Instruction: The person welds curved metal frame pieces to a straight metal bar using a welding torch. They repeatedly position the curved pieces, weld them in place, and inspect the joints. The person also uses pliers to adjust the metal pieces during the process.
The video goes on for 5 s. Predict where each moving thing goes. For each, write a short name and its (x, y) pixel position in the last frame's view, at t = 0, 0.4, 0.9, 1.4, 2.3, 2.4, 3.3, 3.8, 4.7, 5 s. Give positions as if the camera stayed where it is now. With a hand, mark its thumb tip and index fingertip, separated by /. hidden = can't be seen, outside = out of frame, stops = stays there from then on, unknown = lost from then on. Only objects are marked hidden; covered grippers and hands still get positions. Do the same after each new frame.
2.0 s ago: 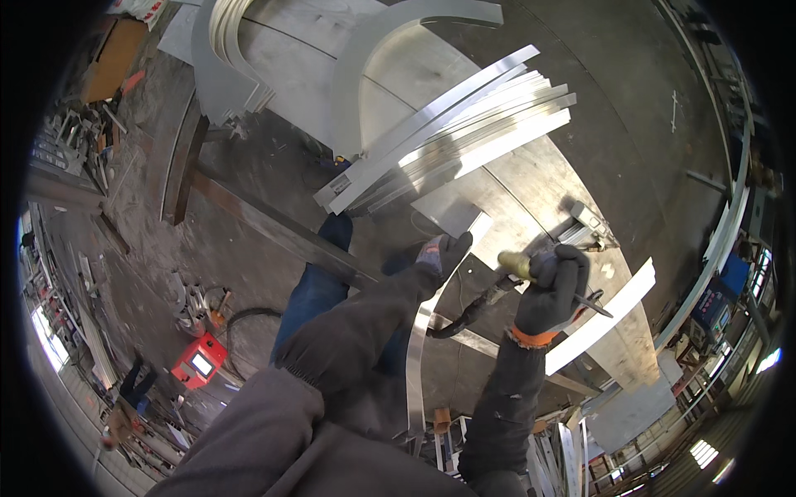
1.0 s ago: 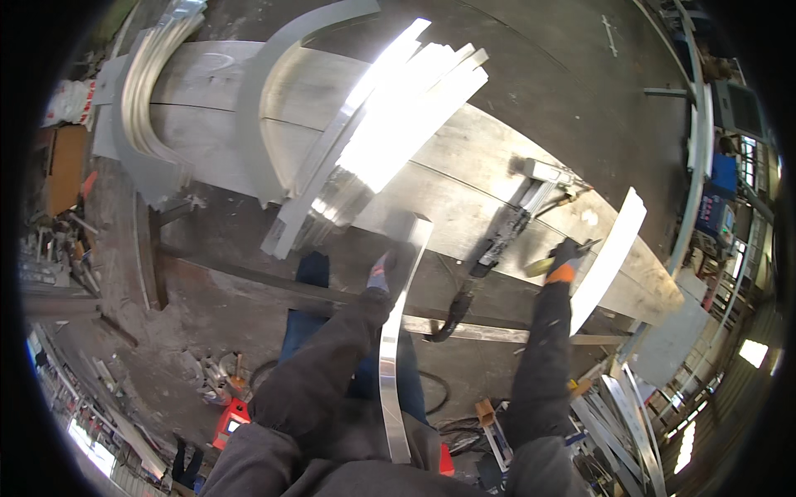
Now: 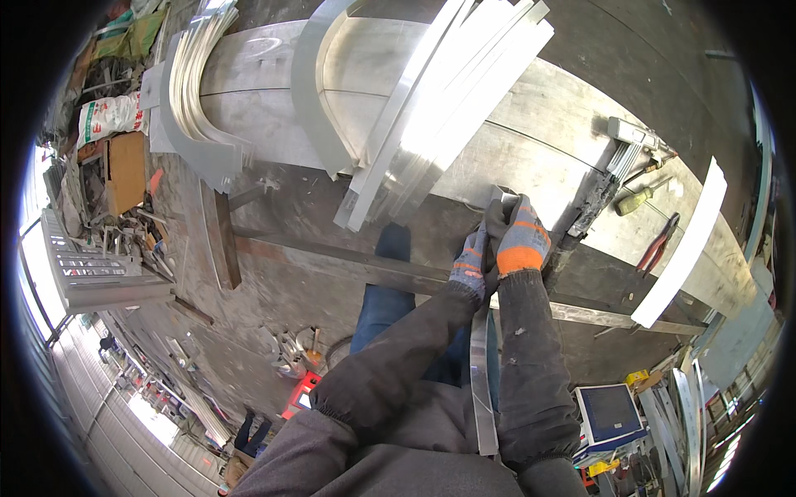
curved square metal tube: (480, 317) (473, 315) (476, 301) (492, 259) (500, 259) (501, 260) (512, 279) stops
silver laser welding gun: (622, 159) (622, 159) (622, 159) (622, 159) (620, 160) (620, 159) (600, 248) (593, 244) (590, 250) (590, 255)
left hand: (503, 260)/(488, 221) (501, 262)/(484, 218) (499, 241)/(487, 199) (508, 194)/(500, 150) (529, 183)/(508, 147) (526, 182)/(506, 148) (517, 196)/(512, 151) (514, 197)/(515, 153) (533, 189)/(512, 152) (529, 189)/(516, 152)
right hand: (501, 213)/(513, 203) (491, 217)/(521, 193) (503, 195)/(521, 173) (519, 142)/(538, 126) (599, 162)/(627, 177) (601, 162)/(625, 178) (586, 307)/(558, 294) (583, 304)/(554, 289) (565, 313)/(558, 301) (559, 319)/(563, 306)

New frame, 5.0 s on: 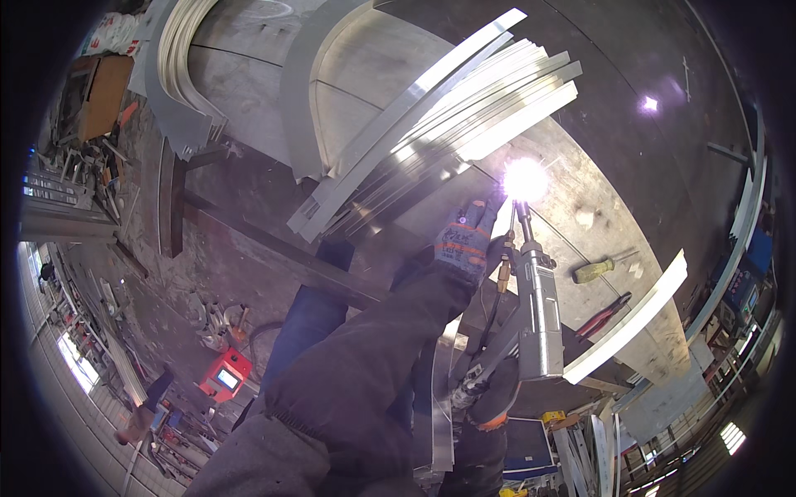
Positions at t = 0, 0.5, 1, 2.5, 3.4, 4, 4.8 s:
curved square metal tube: (450, 326) (450, 318) (445, 310) (467, 272) (462, 276) (443, 266) (448, 274)
screwdriver with yellow-green handle: (604, 266) (604, 266) (604, 266) (604, 266) (604, 266) (602, 268) (492, 298)
silver laser welding gun: (535, 316) (605, 275) (568, 203) stops
left hand: (494, 239)/(492, 199) (493, 236)/(490, 198) (482, 234)/(477, 197) (471, 262)/(482, 210) (455, 269)/(454, 255) (442, 263)/(433, 275) (451, 268)/(442, 277)
right hand: (490, 368)/(496, 354) (582, 296)/(565, 288) (521, 294)/(530, 283) (432, 380)/(423, 346) (424, 397)/(407, 383) (603, 251)/(596, 264) (495, 280)/(511, 273)

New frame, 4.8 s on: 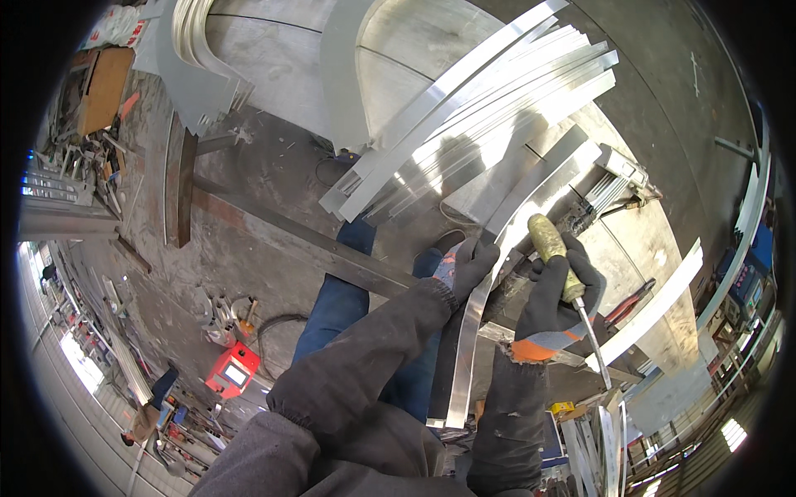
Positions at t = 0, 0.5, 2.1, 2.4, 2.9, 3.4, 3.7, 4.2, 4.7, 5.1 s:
curved square metal tube: (489, 258) (486, 266) (486, 249) (493, 258) (501, 253) (498, 258) (502, 249) (502, 244) stops
screwdriver with yellow-green handle: (566, 276) (568, 317) (627, 280) stops
silver laser welding gun: (608, 186) (608, 186) (608, 185) (626, 257) (582, 341) (621, 427) (577, 392) (579, 347) stops
left hand: (493, 251)/(481, 261) (475, 242)/(498, 275) (483, 247)/(487, 253) (492, 244)/(495, 261) (491, 254)/(497, 249) (502, 255)/(484, 261) (500, 255)/(495, 264) (508, 257)/(501, 260) stops
right hand: (554, 260)/(568, 253) (574, 303)/(562, 304) (576, 189)/(609, 202) (607, 275)/(590, 262) (548, 387)/(525, 371) (575, 435)/(553, 412) (552, 434)/(499, 418) (558, 398)/(497, 380) (561, 395)/(495, 378) (564, 393)/(499, 376)

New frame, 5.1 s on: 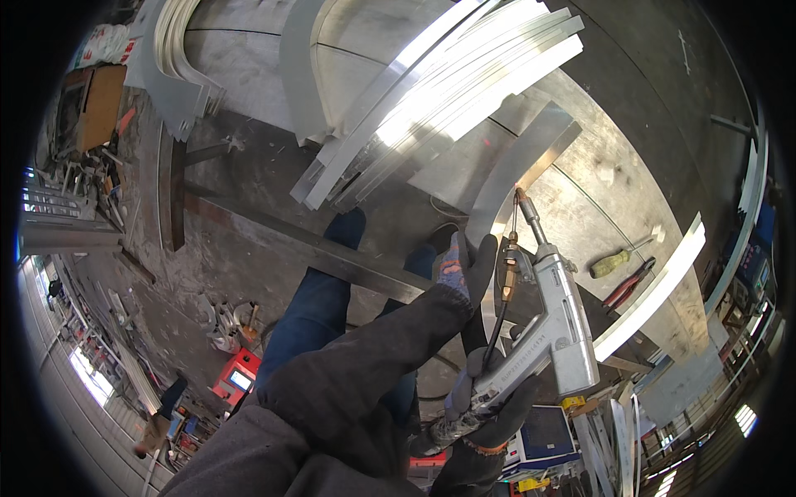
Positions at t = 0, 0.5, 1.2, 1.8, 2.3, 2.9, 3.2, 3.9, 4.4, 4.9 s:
curved square metal tube: (484, 225) (483, 225) (482, 223) (470, 239) (495, 218) (500, 215) (501, 214) (500, 214) (499, 210) (430, 212)
silver laser welding gun: (560, 323) (553, 322) (547, 329) (532, 349) (551, 359) (569, 315) (569, 309) (557, 308) (568, 331) (615, 183)
left hand: (486, 242)/(480, 248) (491, 242)/(475, 247) (486, 241)/(471, 251) (465, 234)/(462, 246) (471, 262)/(469, 263) (483, 235)/(483, 246) (481, 235)/(483, 247) (477, 237)/(480, 237) (461, 241)/(473, 232) (407, 270)/(426, 281)
right hand: (549, 381)/(477, 363) (544, 374)/(482, 356) (530, 384)/(482, 372) (527, 395)/(485, 381) (538, 405)/(479, 383) (557, 367)/(493, 355) (560, 361)/(495, 348) (528, 361)/(496, 347) (545, 374)/(511, 352) (593, 183)/(601, 200)

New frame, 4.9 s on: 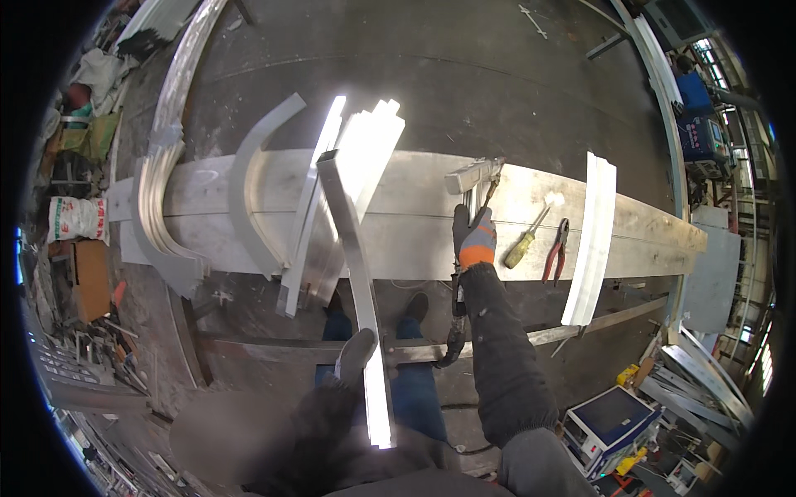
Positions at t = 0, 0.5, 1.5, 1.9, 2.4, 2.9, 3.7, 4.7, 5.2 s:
curved square metal tube: (362, 288) (328, 265) (319, 336) (333, 295) (359, 301) (366, 305) (367, 295) (373, 301) (366, 293)
screwdriver with yellow-green handle: (526, 241) (525, 239) (521, 337) (513, 220) (462, 273) (402, 333) (394, 300) (397, 325) (410, 345)
silver laser welding gun: (474, 196) (453, 205) stops
left hand: (364, 331)/(382, 333) (372, 335)/(378, 305) (334, 342)/(333, 303) (331, 309)/(330, 276) (366, 343)/(353, 326) (378, 338)/(365, 328) (381, 328)/(366, 316) (367, 332)/(382, 330) (367, 342)/(361, 323)
right hand: (459, 208)/(480, 212) (510, 243)/(537, 239) (465, 325)/(469, 323) (456, 217)/(462, 192) (447, 265)/(453, 266) (416, 348)/(415, 324) (424, 315)/(410, 298) (412, 335)/(420, 309) (424, 362)/(426, 335)

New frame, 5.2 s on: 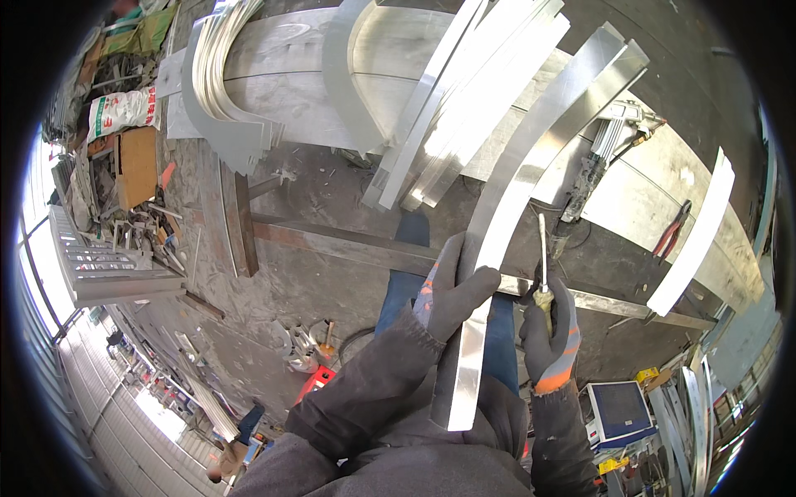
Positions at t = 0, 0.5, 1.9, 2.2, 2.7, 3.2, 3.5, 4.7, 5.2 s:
curved square metal tube: (504, 205) (478, 197) (484, 196) (481, 198) (481, 195) (483, 192) (483, 191) (474, 192) (482, 186)
screwdriver with yellow-green handle: (544, 288) (531, 245) (520, 225) (533, 235) (532, 233) (534, 218) (531, 214) (533, 220) (536, 212)
left hand: (491, 270)/(485, 241) (489, 240)/(470, 212) (481, 226)/(482, 218) (491, 233)/(470, 208) (492, 236)/(468, 207) (488, 232)/(464, 205) (475, 223)/(473, 210) (486, 230)/(469, 207) (486, 226)/(468, 204)
right hand: (539, 309)/(552, 277) (542, 280)/(535, 245) (527, 253)/(520, 221) (542, 262)/(537, 232) (542, 261)/(534, 229) (553, 247)/(535, 216) (549, 234)/(531, 211) (550, 261)/(534, 215) (547, 237)/(534, 205)

